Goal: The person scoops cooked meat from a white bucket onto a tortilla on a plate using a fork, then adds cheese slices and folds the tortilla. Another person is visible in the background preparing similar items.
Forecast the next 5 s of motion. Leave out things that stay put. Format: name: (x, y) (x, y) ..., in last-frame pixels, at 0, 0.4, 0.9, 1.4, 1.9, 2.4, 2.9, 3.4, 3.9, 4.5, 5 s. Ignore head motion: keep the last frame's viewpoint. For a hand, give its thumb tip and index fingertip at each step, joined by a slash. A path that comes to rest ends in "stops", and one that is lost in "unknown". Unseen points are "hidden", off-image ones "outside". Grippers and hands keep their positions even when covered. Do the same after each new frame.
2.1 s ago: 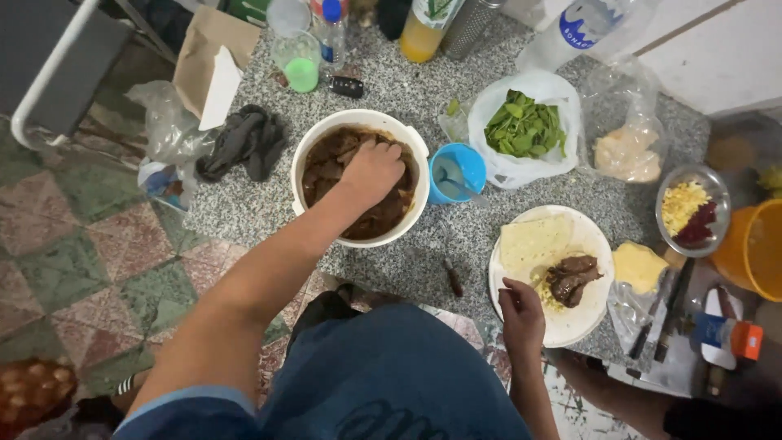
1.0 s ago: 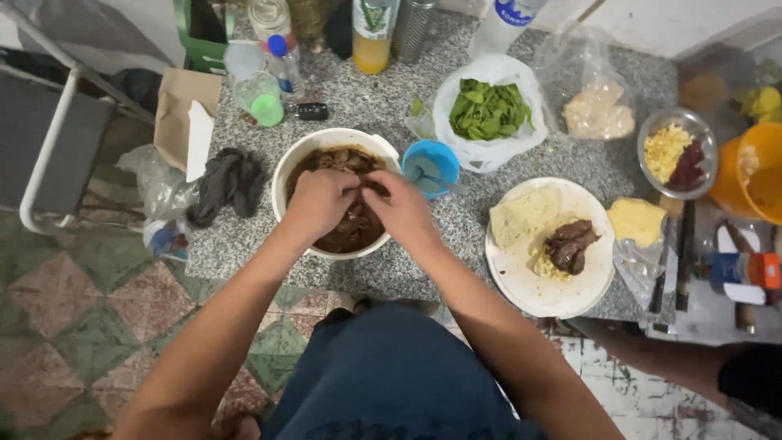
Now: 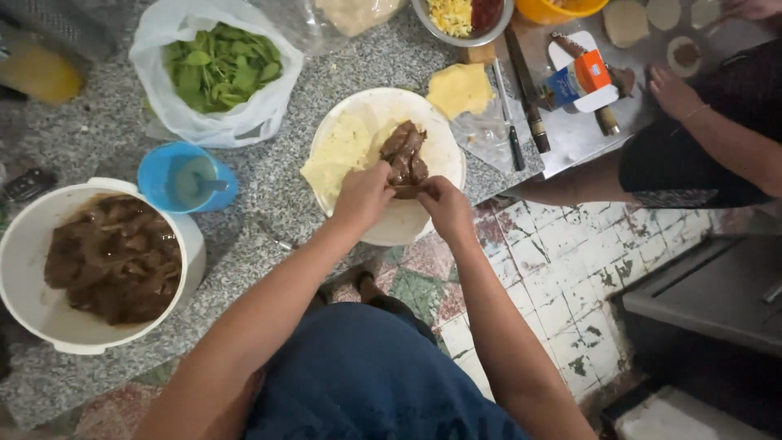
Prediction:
left hand: (394, 196)/(389, 185) (394, 195)/(388, 182) (393, 197)/(391, 193) (387, 186)/(389, 183) (393, 194)/(387, 183) (391, 193)/(383, 181) (337, 227)/(337, 213) (303, 259)/(301, 246) (164, 282)/(172, 275) (137, 237)/(147, 246) (162, 233)/(167, 233)
right hand: (419, 196)/(421, 184) (424, 190)/(427, 178) (412, 196)/(413, 189) (436, 180)/(438, 175) (419, 186)/(426, 174) (415, 191)/(418, 182) (420, 183)/(419, 174) (418, 196)/(410, 184) (391, 220)/(379, 210) (325, 251)/(311, 244) (304, 259)/(294, 248)

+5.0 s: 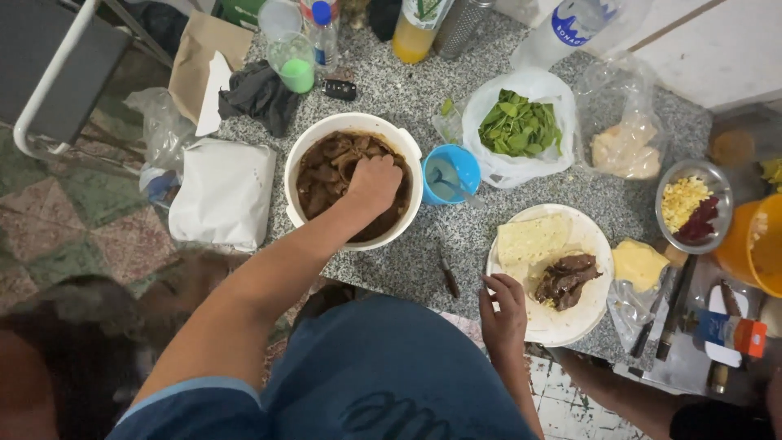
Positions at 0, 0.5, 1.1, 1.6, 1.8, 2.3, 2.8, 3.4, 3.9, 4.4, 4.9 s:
small piece of brown cooked meat: hidden hidden hidden (374, 200) (470, 255) (569, 291) (560, 293) stops
left hand: (391, 185)/(390, 186) (380, 183)/(373, 188) (381, 211)/(380, 213) (385, 197)/(390, 194) (470, 259)/(476, 256) (567, 293)/(566, 294) (552, 297)/(562, 292) (567, 302)/(585, 285) (509, 285)/(512, 275) (338, 168)/(334, 177) (337, 180)/(329, 197)
right hand: (483, 291)/(482, 277) (479, 287)/(480, 273) (474, 295)/(474, 280) (498, 322)/(499, 310) (515, 341)/(518, 328) (561, 357)/(568, 343) (549, 331)/(569, 306) (561, 325)/(588, 304) (566, 324)/(581, 304) (509, 307)/(517, 284) (489, 312)/(495, 291)

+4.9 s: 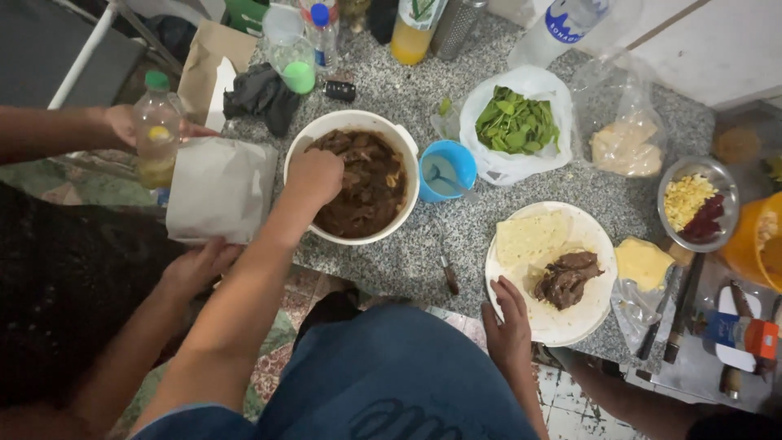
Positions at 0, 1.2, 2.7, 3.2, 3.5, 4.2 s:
slice of brown cooked meat: hidden hidden (368, 168) (365, 171) (375, 184) (365, 176)
left hand: (334, 176)/(327, 191) (341, 172)/(331, 173) (379, 168)/(376, 158) (370, 170)/(367, 162) (370, 174)/(370, 166) (354, 164)/(347, 154)
right hand: (486, 306)/(491, 285) (422, 241)/(418, 218) (441, 272)/(440, 255) (429, 246)/(427, 230) (382, 201)/(387, 180) (374, 191)/(374, 187)

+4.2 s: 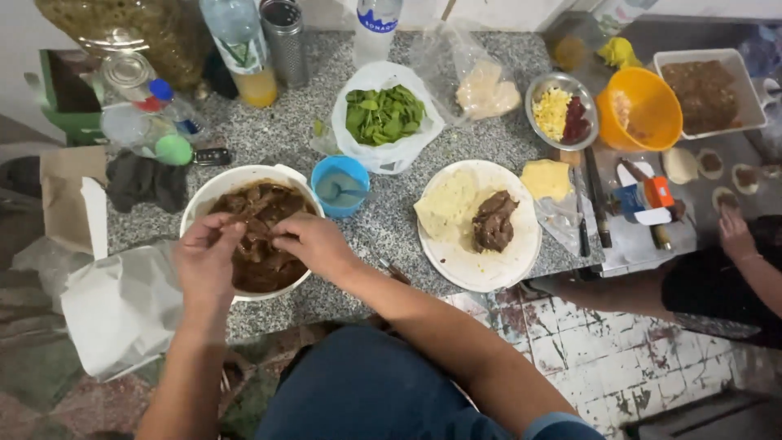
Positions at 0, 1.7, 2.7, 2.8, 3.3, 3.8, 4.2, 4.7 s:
dark gray cloth: (147, 182) (147, 182) (147, 182) (150, 181) (57, 186) (361, 240) (501, 257) (515, 257)
slice of brown cooked meat: (258, 229) (492, 223) stops
left hand: (242, 223)/(231, 217) (490, 200)/(494, 194) (161, 233)/(130, 209) (163, 207)/(125, 179) (124, 208)/(121, 195) (335, 257)/(344, 227) (486, 272)/(484, 251) (530, 266)/(527, 235)
right hand: (273, 238)/(273, 234) outside (388, 261)/(375, 239) (387, 265)/(377, 245) (408, 282)/(401, 257) (383, 265)/(373, 206) (522, 251)/(519, 245) (543, 269)/(531, 260)

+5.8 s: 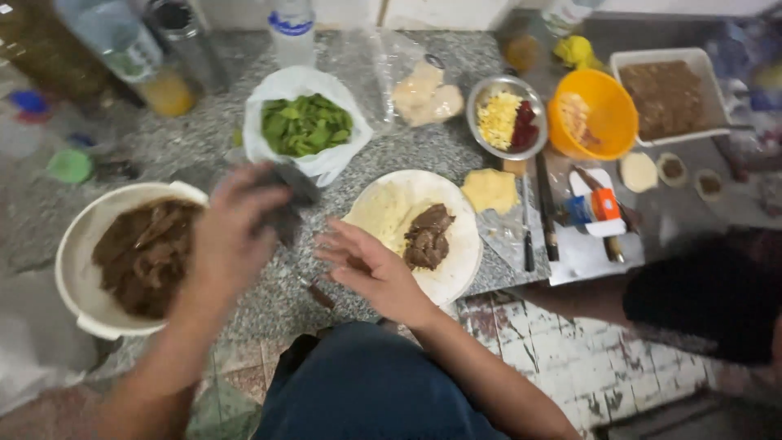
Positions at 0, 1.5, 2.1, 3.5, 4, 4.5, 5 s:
dark gray cloth: (281, 199) hidden (236, 120) stops
yellow cheese slice: (490, 191) (490, 191) (485, 191) (492, 196) (519, 191) (429, 260) (424, 260)
left hand: (274, 219)/(285, 186) (401, 322)/(398, 302) (406, 301)/(406, 285) (420, 283)/(424, 269) (434, 275)/(436, 260) (421, 274)/(417, 270) (413, 284)/(397, 277)
right hand: (336, 272)/(335, 220) (491, 199)/(495, 183) (495, 195)/(497, 190) (500, 204)/(499, 193) (546, 174)/(526, 172) (435, 250)/(425, 237) (465, 216)/(458, 200)

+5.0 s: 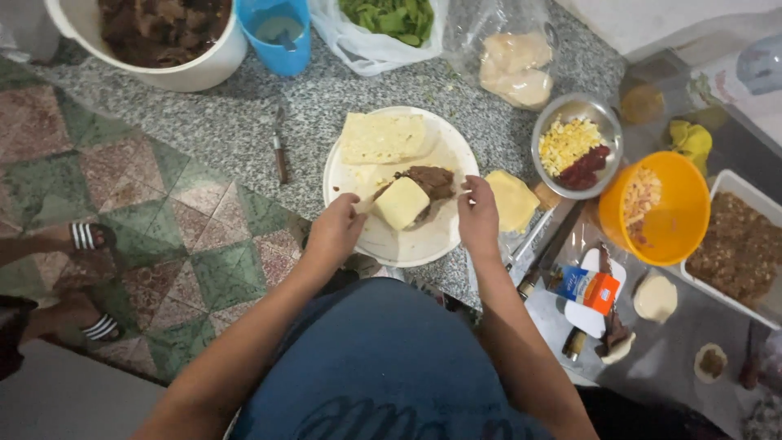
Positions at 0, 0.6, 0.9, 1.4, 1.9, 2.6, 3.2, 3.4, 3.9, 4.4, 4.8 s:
yellow cheese slice: (512, 199) (512, 199) (512, 199) (512, 199) (519, 199) (528, 201) (528, 205) (519, 227) (513, 235) (516, 244) (548, 223)
left hand: (366, 214)/(358, 200) (365, 213)/(349, 199) (229, 120)/(219, 105) (74, 5)/outside (319, 177)/(316, 153) (339, 224)/(344, 205) (510, 229)/(531, 210) (510, 241)/(517, 230) (484, 234)/(488, 234) (475, 205)/(478, 198) (429, 167)/(437, 165)
right hand: (462, 195)/(468, 177) (471, 174)/(465, 171) (493, 202)/(496, 191) (516, 218)/(529, 203) (508, 208)/(536, 206) (521, 211)/(539, 209) (534, 213)/(535, 204) (527, 232)/(525, 211) (496, 231)/(499, 220) (498, 241)/(506, 224) (505, 222)/(540, 197)

